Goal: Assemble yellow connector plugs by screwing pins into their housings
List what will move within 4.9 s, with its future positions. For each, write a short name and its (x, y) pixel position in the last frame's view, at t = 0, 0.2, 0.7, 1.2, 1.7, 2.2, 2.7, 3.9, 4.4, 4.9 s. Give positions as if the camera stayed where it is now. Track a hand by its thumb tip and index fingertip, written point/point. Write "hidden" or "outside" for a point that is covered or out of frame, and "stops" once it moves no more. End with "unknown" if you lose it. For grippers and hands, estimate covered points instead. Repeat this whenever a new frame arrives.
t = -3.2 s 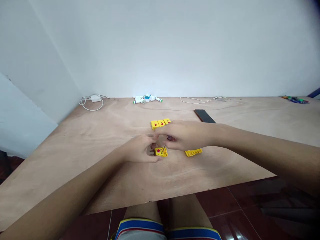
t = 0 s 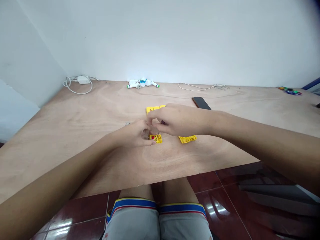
purple-handled screwdriver: (162, 126) (161, 131) (161, 132) (162, 126) (163, 125) (161, 130) (163, 131) hidden (160, 133) (163, 127)
right hand: (156, 127)/(156, 130) (154, 127)/(158, 132) (156, 128)/(158, 132) (156, 128)/(156, 132) (158, 128)/(155, 131) (158, 126)/(171, 132) (170, 127)/(178, 134) unknown

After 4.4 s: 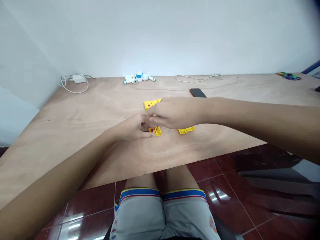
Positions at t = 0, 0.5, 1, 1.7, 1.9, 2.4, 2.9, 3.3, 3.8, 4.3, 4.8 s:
purple-handled screwdriver: (158, 125) (161, 119) (161, 119) (169, 119) (170, 119) (167, 116) (170, 98) (163, 99) (159, 109) (159, 111) (162, 106)
right hand: (155, 121)/(156, 126) (156, 121)/(155, 125) (154, 122)/(153, 125) (163, 117)/(160, 117) (164, 117)/(161, 117) (164, 118)/(161, 117) (168, 90)/(171, 96) (161, 84)/(163, 95) (156, 102)/(158, 110) (156, 105)/(157, 111) (161, 96)/(162, 105)

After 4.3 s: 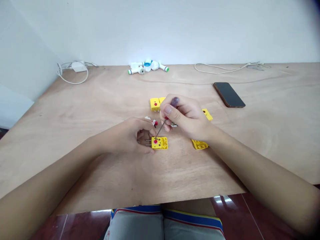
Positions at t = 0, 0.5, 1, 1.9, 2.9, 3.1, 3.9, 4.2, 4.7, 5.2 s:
purple-handled screwdriver: (166, 119) (172, 112) (187, 96) (193, 90) (188, 96) (187, 98) (183, 96) (176, 99) (178, 102) (182, 101)
right hand: (162, 111)/(165, 118) (172, 96)/(172, 110) (183, 82)/(186, 94) (193, 73)/(195, 88) (185, 79)/(187, 92) (183, 81)/(186, 94) (181, 83)/(184, 95) (174, 94)/(174, 101) (174, 93)/(176, 102) (178, 88)/(181, 100)

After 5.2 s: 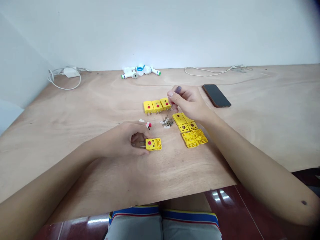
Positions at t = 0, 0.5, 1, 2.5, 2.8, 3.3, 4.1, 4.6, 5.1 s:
purple-handled screwdriver: (173, 103) (175, 103) (180, 97) (155, 132) (154, 134) (154, 133) (225, 119) (218, 124) (260, 128)
small yellow connector cover: (150, 144) (150, 144) (151, 144) (150, 142) (150, 143) (150, 142) (211, 121) (203, 126) (203, 126)
left hand: (148, 152)/(149, 145) (148, 153)/(149, 144) (148, 153)/(150, 145) (147, 150)/(143, 145) stops
right hand: (168, 92)/(172, 103) (169, 90)/(174, 102) (195, 63)/(181, 93) (154, 148)/(152, 144) (154, 148)/(151, 143) (155, 149)/(152, 144) (207, 125)/(212, 120) (204, 127)/(205, 127) (244, 113)/(241, 114)

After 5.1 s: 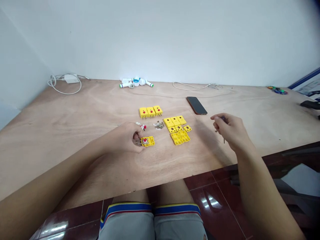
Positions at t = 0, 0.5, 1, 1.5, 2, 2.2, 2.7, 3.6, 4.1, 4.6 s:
purple-handled screwdriver: (223, 129) (228, 127) (210, 144) (190, 136) (169, 127) (161, 123) (161, 107) (154, 132) (164, 118) (165, 114)
yellow connector housing: (148, 141) (147, 141) (148, 141) (145, 149) (146, 149) (146, 149) (147, 145) (148, 146) stops
metal connector pin: (138, 141) (139, 141) (139, 141) (136, 148) (136, 148) (135, 148) (138, 145) hidden hidden hidden
left hand: (142, 147)/(137, 143) (141, 147)/(137, 143) (142, 148)/(137, 143) (137, 154)/(132, 146) (137, 156)/(132, 147) (137, 155)/(131, 146) (142, 153)/(135, 145) (141, 148)/(138, 150) (141, 150)/(137, 149) (138, 147)/(130, 145)
right hand: (213, 118)/(212, 119) (218, 127)/(220, 129) (203, 141)/(203, 147) (166, 150)/(163, 154) (159, 130)/(160, 137) (157, 121)/(159, 126) (156, 82)/(159, 101) (154, 151)/(157, 139) (162, 129)/(167, 124) (159, 127)/(164, 122)

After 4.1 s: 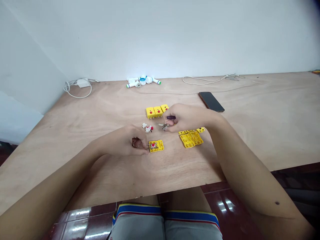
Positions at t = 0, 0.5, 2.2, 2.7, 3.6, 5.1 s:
purple-handled screwdriver: (171, 118) (173, 114) (160, 137) (158, 140) (181, 106) (163, 125)
metal connector pin: hidden hidden hidden (146, 149) (131, 127) hidden
left hand: (148, 153)/(143, 152) (145, 150)/(136, 148) unknown
right hand: (170, 131)/(175, 125) (167, 128)/(172, 123) (160, 152)/(165, 141) (158, 157)/(164, 145) (174, 81)/(171, 103) (151, 112)/(158, 124)

